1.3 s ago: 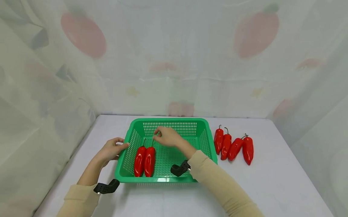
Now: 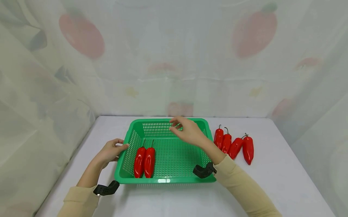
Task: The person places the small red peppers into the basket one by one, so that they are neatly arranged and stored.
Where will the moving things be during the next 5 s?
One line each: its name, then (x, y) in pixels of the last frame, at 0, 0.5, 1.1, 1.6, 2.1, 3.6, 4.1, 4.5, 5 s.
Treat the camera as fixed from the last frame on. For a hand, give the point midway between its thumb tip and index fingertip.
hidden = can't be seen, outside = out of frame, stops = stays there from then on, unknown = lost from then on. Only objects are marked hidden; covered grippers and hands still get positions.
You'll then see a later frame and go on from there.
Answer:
small red pepper: (248, 149) (248, 149) (248, 149) (248, 149) (248, 149) (247, 149) (247, 149) (249, 149) (252, 143)
right hand: (166, 126) (181, 125) (210, 120) (231, 120) (245, 125) (247, 144) (247, 145) (250, 145) (254, 140)

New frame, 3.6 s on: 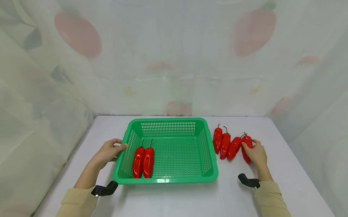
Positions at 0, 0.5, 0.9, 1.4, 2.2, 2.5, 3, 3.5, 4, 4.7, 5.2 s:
small red pepper: (247, 148) (247, 148) (249, 148) (252, 142) (244, 130) (240, 125) (232, 120) (225, 118) (217, 117) (203, 119) (196, 122)
right hand: (247, 144) (246, 144) (250, 144) (253, 139) (245, 125) (241, 120) (231, 115) (224, 113) (215, 113) (200, 114) (193, 117)

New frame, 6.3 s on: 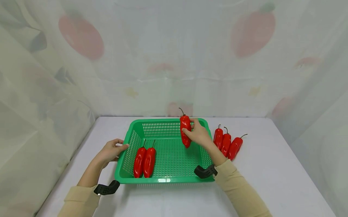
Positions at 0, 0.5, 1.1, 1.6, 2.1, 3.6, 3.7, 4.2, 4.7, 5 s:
small red pepper: (185, 131) (181, 135) (176, 138) (172, 141) (169, 144) (163, 157) (163, 158) (163, 160) stops
right hand: (183, 125) (178, 129) (172, 132) (168, 136) (164, 139) (158, 153) (158, 155) (159, 157) (159, 153) (157, 154)

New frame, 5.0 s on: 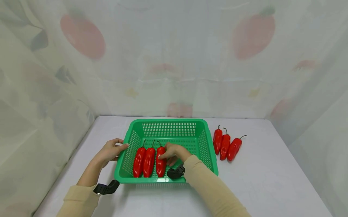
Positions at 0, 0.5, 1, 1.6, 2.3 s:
right hand: (157, 154) (157, 154) (157, 152) (160, 145) (163, 131)

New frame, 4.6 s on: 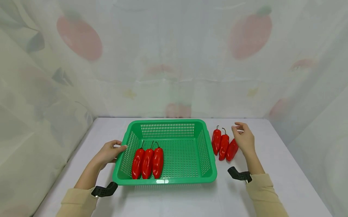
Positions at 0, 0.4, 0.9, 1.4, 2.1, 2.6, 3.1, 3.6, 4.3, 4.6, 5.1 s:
small red pepper: (232, 151) (232, 151) (232, 151) (233, 150) (233, 150) (234, 149) (235, 149) (234, 146) (231, 138) (227, 135) (218, 133)
right hand: (231, 125) (239, 134) (238, 143) (236, 146) (235, 144) (235, 143) (236, 142) (234, 138) (230, 130) (226, 127) (217, 124)

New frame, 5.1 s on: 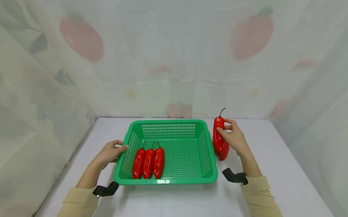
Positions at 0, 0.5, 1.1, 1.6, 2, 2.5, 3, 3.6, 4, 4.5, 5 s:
small red pepper: (219, 134) (209, 135) (199, 137) (193, 138) (189, 139) (186, 140) (181, 142) (179, 146) (176, 148) (174, 152) (172, 154)
right hand: (218, 124) (207, 126) (196, 127) (189, 128) (185, 129) (181, 131) (177, 133) (174, 137) (171, 140) (169, 144) (167, 146)

